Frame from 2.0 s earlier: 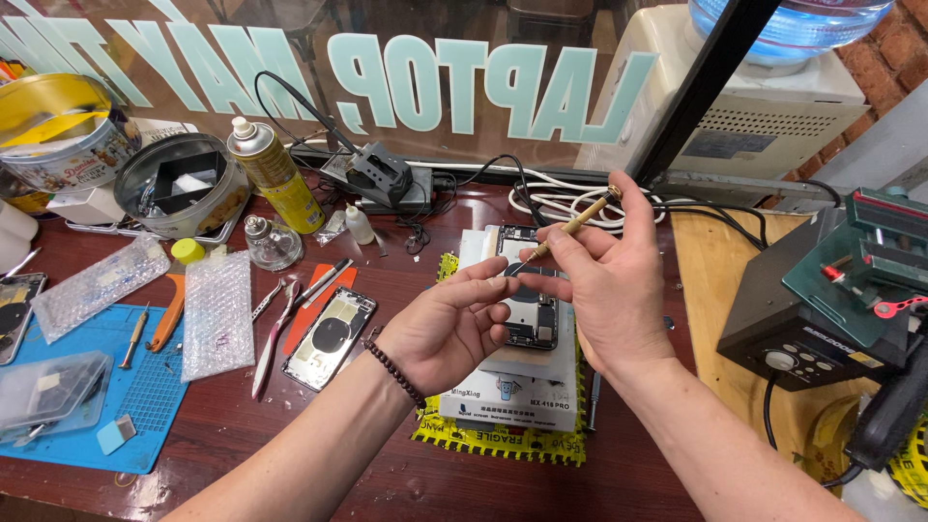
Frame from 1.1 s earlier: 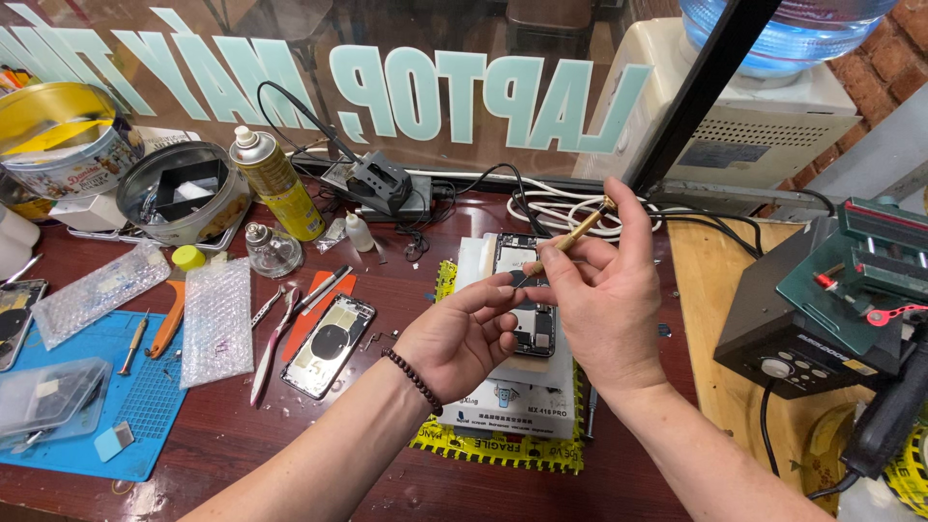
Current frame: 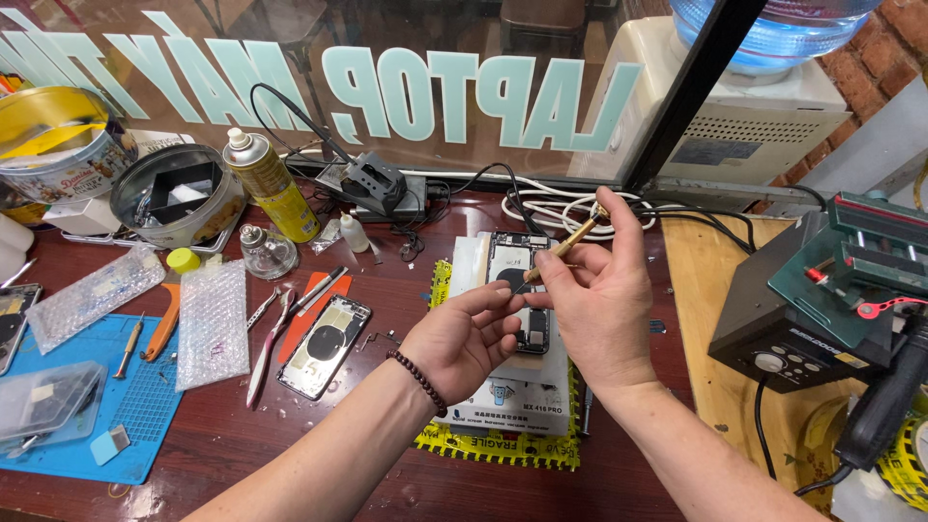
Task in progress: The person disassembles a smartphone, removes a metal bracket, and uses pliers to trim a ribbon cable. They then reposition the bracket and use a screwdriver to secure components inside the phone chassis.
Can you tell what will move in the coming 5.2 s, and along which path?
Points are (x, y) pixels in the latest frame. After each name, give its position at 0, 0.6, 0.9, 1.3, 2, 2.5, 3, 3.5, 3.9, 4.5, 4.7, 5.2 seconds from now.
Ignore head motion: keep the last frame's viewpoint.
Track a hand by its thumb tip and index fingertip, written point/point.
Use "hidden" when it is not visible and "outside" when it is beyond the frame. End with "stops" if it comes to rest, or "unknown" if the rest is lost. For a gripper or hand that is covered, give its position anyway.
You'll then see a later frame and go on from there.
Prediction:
gold screwdriver: (566, 245) (625, 341) (613, 358) (610, 355) (610, 355) (610, 355) (610, 355) (610, 355) (610, 355) (610, 355) hidden hidden
gray screwdriver: (586, 407) (586, 407) (586, 407) (583, 397) (681, 284) (596, 227) (574, 225) (588, 241) (635, 273) (617, 275) (608, 267) (614, 255)
small metal bracket: (516, 286) hidden hidden hidden (524, 297) (551, 286) (550, 294) (557, 306) (576, 320) (564, 315) (566, 307) (568, 304)
left hand: (498, 289)/(504, 288) (463, 286)/(467, 268) (465, 288)/(467, 272) (468, 288)/(471, 275) (509, 288)/(518, 276) (530, 286)/(544, 275) (532, 288)/(546, 279) (541, 304)/(553, 295) (563, 316)/(570, 310) (552, 308)/(557, 306) (550, 308)/(552, 311) (556, 301)/(556, 309)
right hand: (544, 253)/(595, 189) (619, 339)/(625, 338) (609, 358)/(615, 357) (582, 387)/(610, 383) (690, 300)/(677, 288) (625, 244)/(662, 205) (595, 245)/(678, 189) (602, 260)/(685, 198) (622, 286)/(713, 236) (612, 285)/(695, 244) (601, 278)/(695, 225) (602, 270)/(704, 218)

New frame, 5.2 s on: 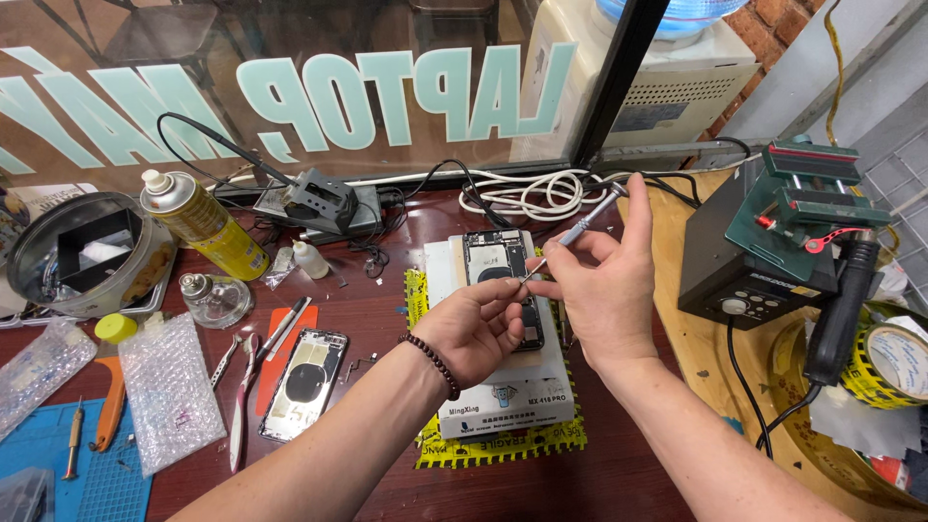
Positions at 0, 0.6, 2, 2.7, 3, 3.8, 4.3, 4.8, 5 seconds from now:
gray screwdriver: (574, 232) (578, 238) (584, 257) (577, 264) (573, 266) (572, 265) (573, 265) (559, 263) (544, 259)
left hand: (512, 281)/(514, 288) (504, 282)/(509, 290) (496, 305)/(525, 287) (500, 309)/(525, 284) stops
right hand: (551, 243)/(632, 177) (555, 248)/(631, 192) (569, 266)/(613, 221) (565, 273)/(574, 253) (560, 276)/(567, 256) (559, 275)/(567, 253) (560, 275)/(568, 253) (547, 276)/(576, 219) (538, 277)/(568, 191)

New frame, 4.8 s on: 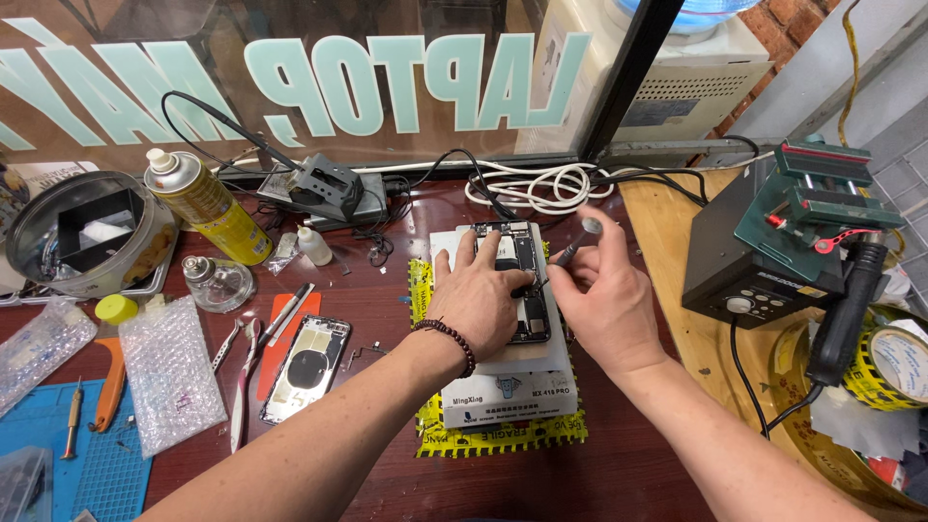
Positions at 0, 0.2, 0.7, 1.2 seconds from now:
right hand: (553, 269)/(584, 213) (544, 271)/(577, 184) (551, 248)/(562, 202) (555, 241)/(563, 228)

